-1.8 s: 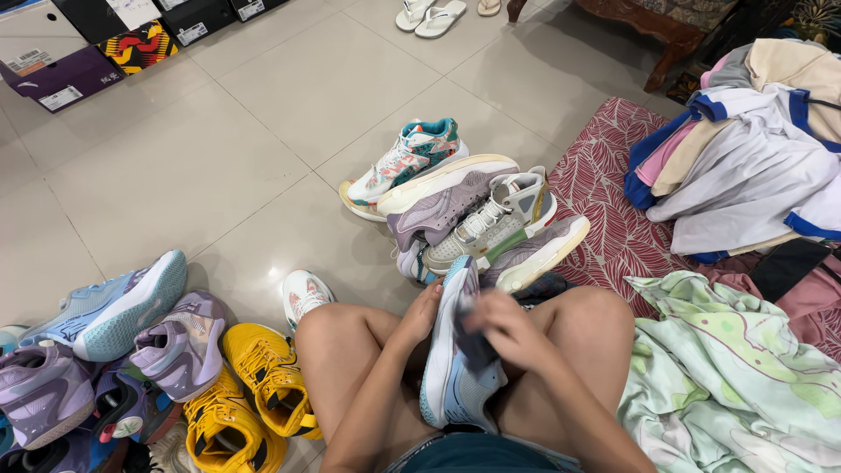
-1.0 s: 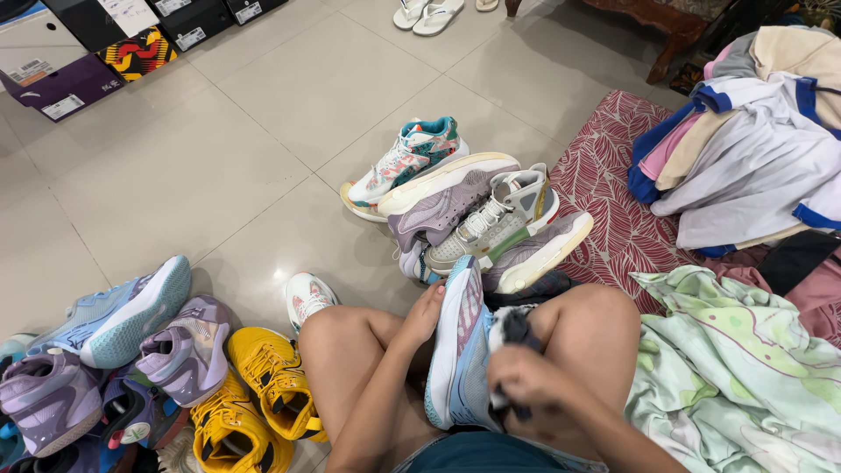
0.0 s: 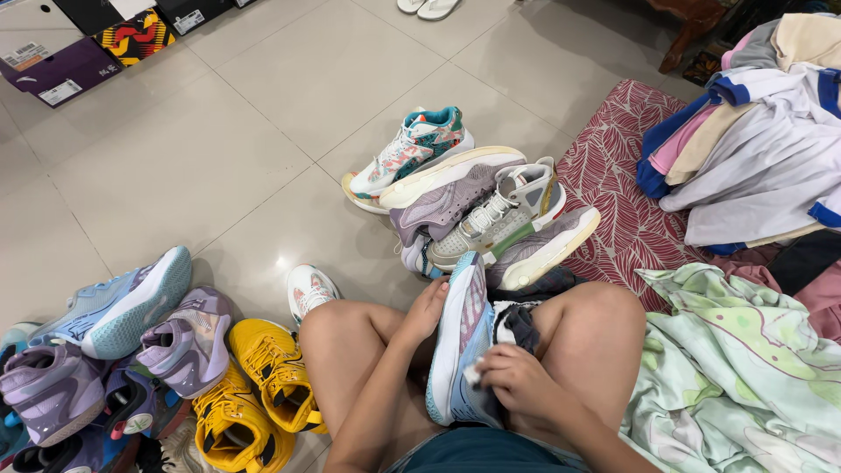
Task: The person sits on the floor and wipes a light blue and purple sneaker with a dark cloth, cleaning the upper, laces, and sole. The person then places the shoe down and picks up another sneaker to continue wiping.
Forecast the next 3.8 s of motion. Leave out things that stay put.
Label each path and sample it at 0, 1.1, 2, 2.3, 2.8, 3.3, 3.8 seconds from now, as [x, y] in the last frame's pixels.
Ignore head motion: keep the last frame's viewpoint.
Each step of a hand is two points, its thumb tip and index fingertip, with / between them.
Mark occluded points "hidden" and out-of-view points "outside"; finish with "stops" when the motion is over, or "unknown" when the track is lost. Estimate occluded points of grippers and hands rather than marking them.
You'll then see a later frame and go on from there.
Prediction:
light blue and purple sneaker: [460, 342] [457, 342] [457, 343] [459, 342] [451, 341] [450, 322] [455, 337]
dark cleaning cloth: [499, 361] [483, 367] [493, 364] [531, 320] [477, 304] [508, 281] [447, 291]
left hand: [445, 284]/[452, 278] [445, 284]/[453, 281] [453, 302]/[454, 277] [427, 318]/[453, 279] [414, 326]/[442, 289] [422, 274]/[424, 260] [420, 270]/[427, 264]
right hand: [497, 383]/[487, 383] [499, 373]/[475, 358] [512, 368]/[494, 351] [552, 302]/[548, 278] [469, 312]/[472, 280] [527, 289]/[522, 271] [456, 284]/[442, 270]

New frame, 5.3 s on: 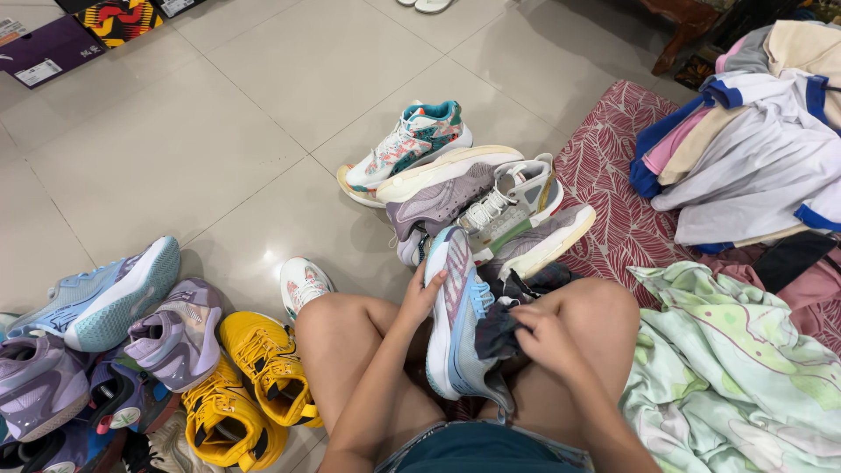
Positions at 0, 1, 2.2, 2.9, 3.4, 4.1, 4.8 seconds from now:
light blue and purple sneaker: [457, 318] [459, 319] [456, 320] [457, 333] [455, 320] [453, 320] [452, 345]
dark cleaning cloth: [498, 328] [498, 313] [498, 304] [451, 270] [489, 292] [487, 320] [441, 274]
left hand: [443, 272]/[439, 253] [441, 274]/[440, 258] [438, 273]/[439, 264] [437, 279]/[439, 263] [438, 275]/[439, 264] [440, 276]/[442, 268] [437, 285]/[440, 271]
right hand: [519, 329]/[510, 315] [507, 325]/[512, 315] [510, 303]/[500, 286] [464, 283]/[462, 251] [510, 298]/[501, 274] [508, 336]/[496, 313] [459, 296]/[445, 268]

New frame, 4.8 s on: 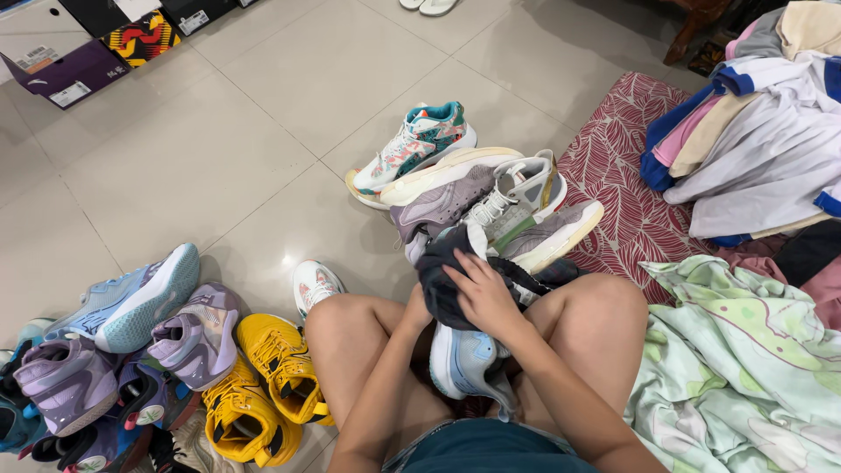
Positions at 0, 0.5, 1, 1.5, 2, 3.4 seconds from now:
light blue and purple sneaker: [460, 344] [455, 315] [463, 346] [459, 320] [449, 336] [437, 318]
dark cleaning cloth: [444, 273] [486, 334] [454, 277] [498, 324] [441, 272] [468, 345]
left hand: [443, 285]/[447, 271] [447, 276]/[449, 267] [438, 278]/[443, 265] [441, 274]/[445, 269] [410, 270]/[408, 253] [396, 269]/[439, 263]
right hand: [462, 294]/[448, 267] [516, 351]/[497, 333] [453, 283]/[447, 246] [505, 330]/[501, 315] [449, 288]/[441, 262] [481, 379]/[465, 360]

